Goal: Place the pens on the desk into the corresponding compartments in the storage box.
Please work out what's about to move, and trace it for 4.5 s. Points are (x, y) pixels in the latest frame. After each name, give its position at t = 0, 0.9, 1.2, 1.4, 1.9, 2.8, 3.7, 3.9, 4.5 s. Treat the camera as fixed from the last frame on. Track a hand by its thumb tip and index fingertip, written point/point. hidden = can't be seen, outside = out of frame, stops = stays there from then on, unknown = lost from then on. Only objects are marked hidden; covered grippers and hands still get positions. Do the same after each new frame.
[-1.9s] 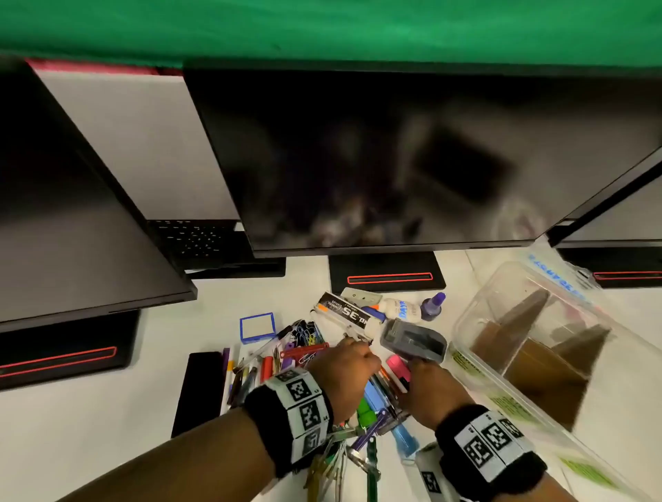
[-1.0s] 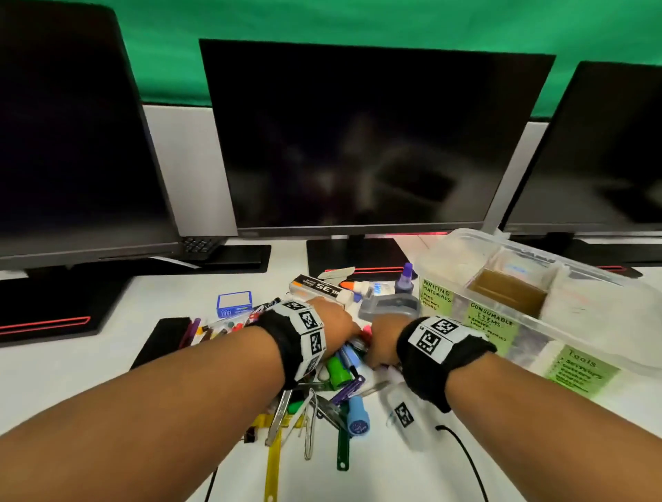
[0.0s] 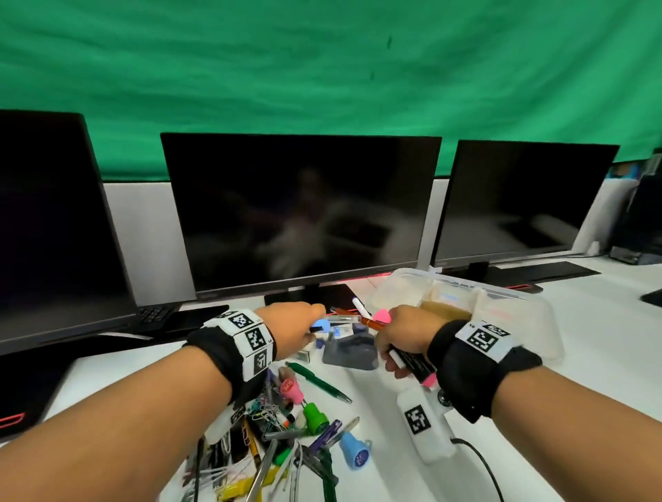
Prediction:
clear plastic storage box with green labels: (471, 316) (471, 316) (471, 316) (471, 316) (471, 316) (462, 331) (465, 328) (465, 328) (457, 331)
light blue pen and thin black pen bunch: (322, 325) (338, 275) (345, 269) (352, 292) (355, 309) (390, 248) (393, 276) (398, 313) hidden
pink highlighter, orange and white pen bunch: (398, 345) (368, 338) (399, 304) (419, 292) (395, 300) (397, 330) (397, 330) hidden hidden
left hand: (318, 331)/(319, 320) (355, 276)/(351, 287) (363, 268)/(361, 267) (371, 292)/(364, 298) (366, 321)/(363, 323) (413, 236)/(401, 248) (415, 278)/(393, 286) (423, 292)/(389, 307) (361, 289)/(361, 287)
right hand: (387, 351)/(385, 350) (347, 332)/(346, 318) (378, 294)/(379, 291) (406, 285)/(408, 285) (388, 286)/(389, 280) (427, 347)/(427, 349) (426, 340)/(424, 342) (423, 338)/(423, 341) (421, 347)/(428, 346)

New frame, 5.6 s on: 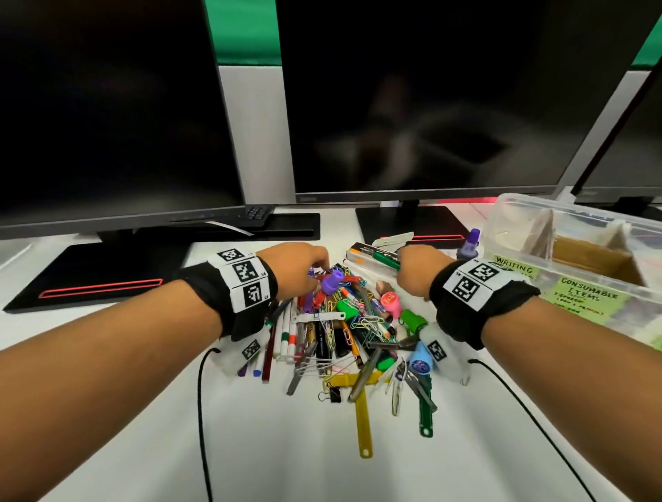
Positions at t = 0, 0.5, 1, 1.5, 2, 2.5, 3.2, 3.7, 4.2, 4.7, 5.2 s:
green and black pen bunch: (387, 260) (378, 278) (348, 275) (358, 281) (382, 261) (381, 240) (385, 248) (393, 249) (447, 204) (582, 199) (516, 245)
white markers and red pen bunch: (281, 336) (281, 336) (269, 335) (293, 333) (297, 316) (299, 266) (353, 255) (380, 251) (430, 204) (566, 207) hidden
left hand: (321, 282)/(329, 267) (309, 278)/(324, 277) (300, 306)/(276, 300) (304, 310)/(287, 299) (311, 300)/(292, 292) (307, 251)/(319, 240) (356, 232)/(366, 226) (352, 241)/(363, 239) (357, 246)/(364, 240) (499, 256)/(508, 242) (513, 260)/(499, 255)
right hand: (400, 273)/(399, 268) (392, 291)/(387, 289) (353, 289)/(367, 278) (360, 306)/(376, 294) (378, 275)/(385, 280) (372, 250)/(369, 251) (349, 265)/(360, 267) (372, 268)/(370, 267) (415, 223)/(419, 231) (553, 222)/(555, 220) (505, 229)/(509, 229)

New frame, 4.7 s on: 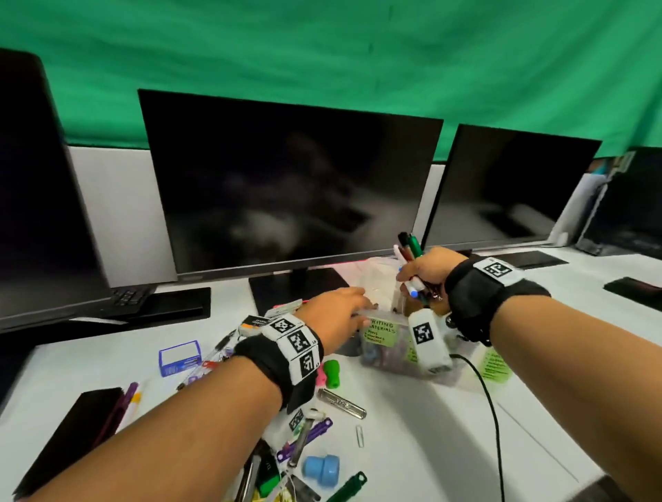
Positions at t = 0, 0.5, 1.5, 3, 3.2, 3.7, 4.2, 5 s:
green and black pen bunch: (416, 264) (381, 303) hidden hidden hidden hidden hidden hidden
yellow-tipped white pen and purple pen bunch: (126, 409) (126, 409) (91, 462) (188, 356) (205, 343) (205, 362) (192, 369) (212, 332)
green highlighter and white and teal marker bunch: hidden hidden (264, 398) (266, 369) (280, 359) (254, 352) (266, 349) (283, 356)
left hand: (368, 316)/(375, 302) (378, 319)/(368, 316) (151, 401)/(145, 386) (171, 376)/(168, 364) (192, 358)/(187, 350) (196, 383)/(186, 375) (181, 373)/(167, 397) (212, 350)/(214, 355)
right hand: (401, 283)/(403, 281) (370, 291)/(375, 290) (280, 374)/(277, 365) (271, 380)/(288, 382) (274, 361)/(289, 368) (251, 379)/(256, 369) (263, 373)/(274, 351) (261, 353)/(281, 353)

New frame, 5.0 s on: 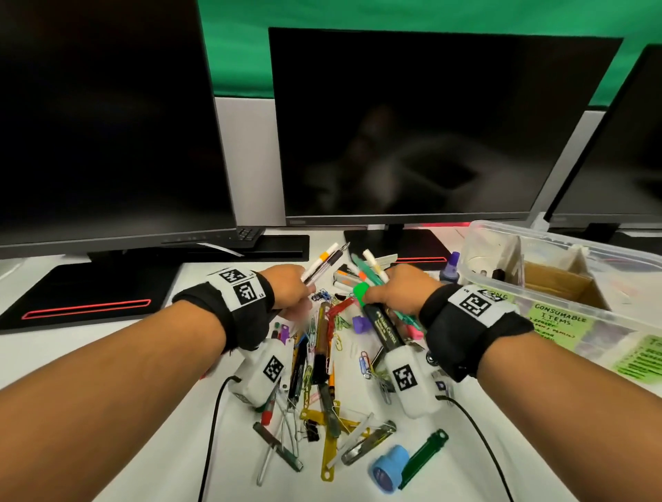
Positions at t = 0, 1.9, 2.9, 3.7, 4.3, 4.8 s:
clear plastic storage box with green labels: (564, 300) (644, 289) (589, 304) (591, 301) (605, 291) (606, 297)
green highlighter and white and teal marker bunch: (379, 303) (486, 264) stops
wooden pencils and assorted pens bunch: hidden hidden (321, 334) (361, 314) (377, 282) (361, 273)
left hand: (313, 286)/(315, 291) (513, 236)/(493, 237) (314, 326)/(289, 326) (364, 325)/(352, 325) (387, 307)/(369, 308) (356, 288)/(344, 284)
right hand: (357, 296)/(375, 300) (510, 292)/(506, 282) (496, 289)/(494, 273) stops

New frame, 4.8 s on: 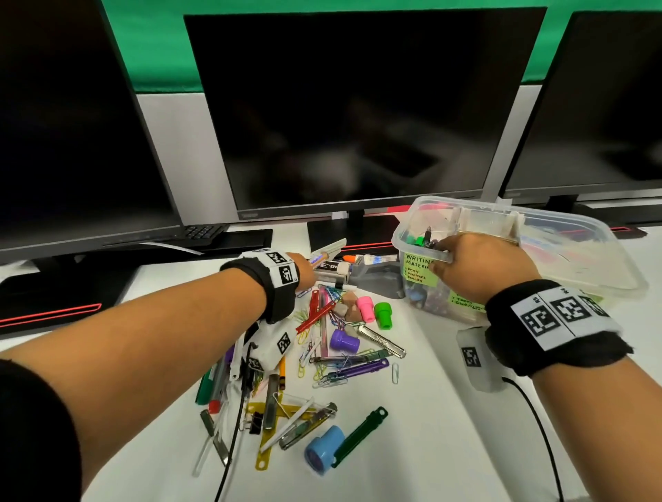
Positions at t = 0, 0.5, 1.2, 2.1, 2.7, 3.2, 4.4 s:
wooden pencils and assorted pens bunch: (313, 262) (338, 279) (338, 247) (347, 283) (329, 278) (304, 335) (264, 293)
left hand: (308, 276)/(298, 274) (334, 305)/(320, 303) (348, 254)/(343, 259) (328, 282)/(331, 272) (315, 286)/(325, 275) (285, 341)/(302, 328) (266, 326)/(244, 305)

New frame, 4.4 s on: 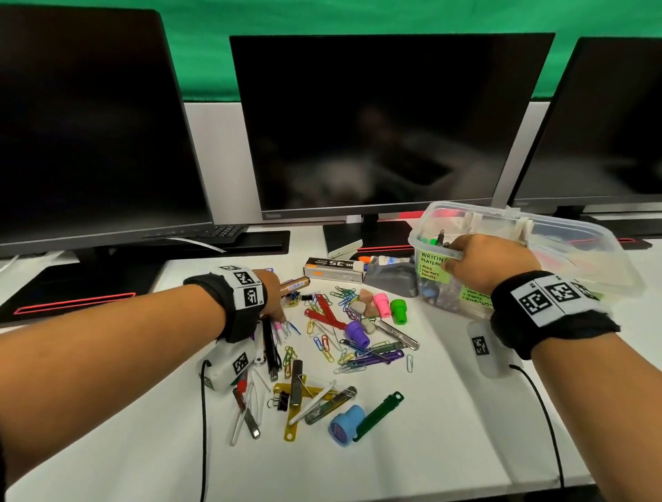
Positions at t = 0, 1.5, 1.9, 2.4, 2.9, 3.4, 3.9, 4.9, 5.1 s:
wooden pencils and assorted pens bunch: (287, 288) (260, 302) (291, 287) (367, 221) (301, 273) (317, 295) (299, 257) (419, 173) (429, 178)
left hand: (288, 317)/(267, 298) (255, 330)/(244, 318) (293, 307)/(278, 308) (366, 237)/(352, 232) (300, 300)/(290, 290) (308, 320)/(300, 310) (313, 278)/(305, 277) (442, 174)/(437, 176) (452, 176)/(448, 181)
right hand: (444, 259)/(448, 252) (443, 260)/(447, 251) (444, 260)/(447, 252) (451, 259)/(447, 248) (450, 263)/(446, 254) (447, 263)/(445, 251) (446, 264)/(444, 251) (420, 212)/(418, 228) (439, 215)/(440, 229)

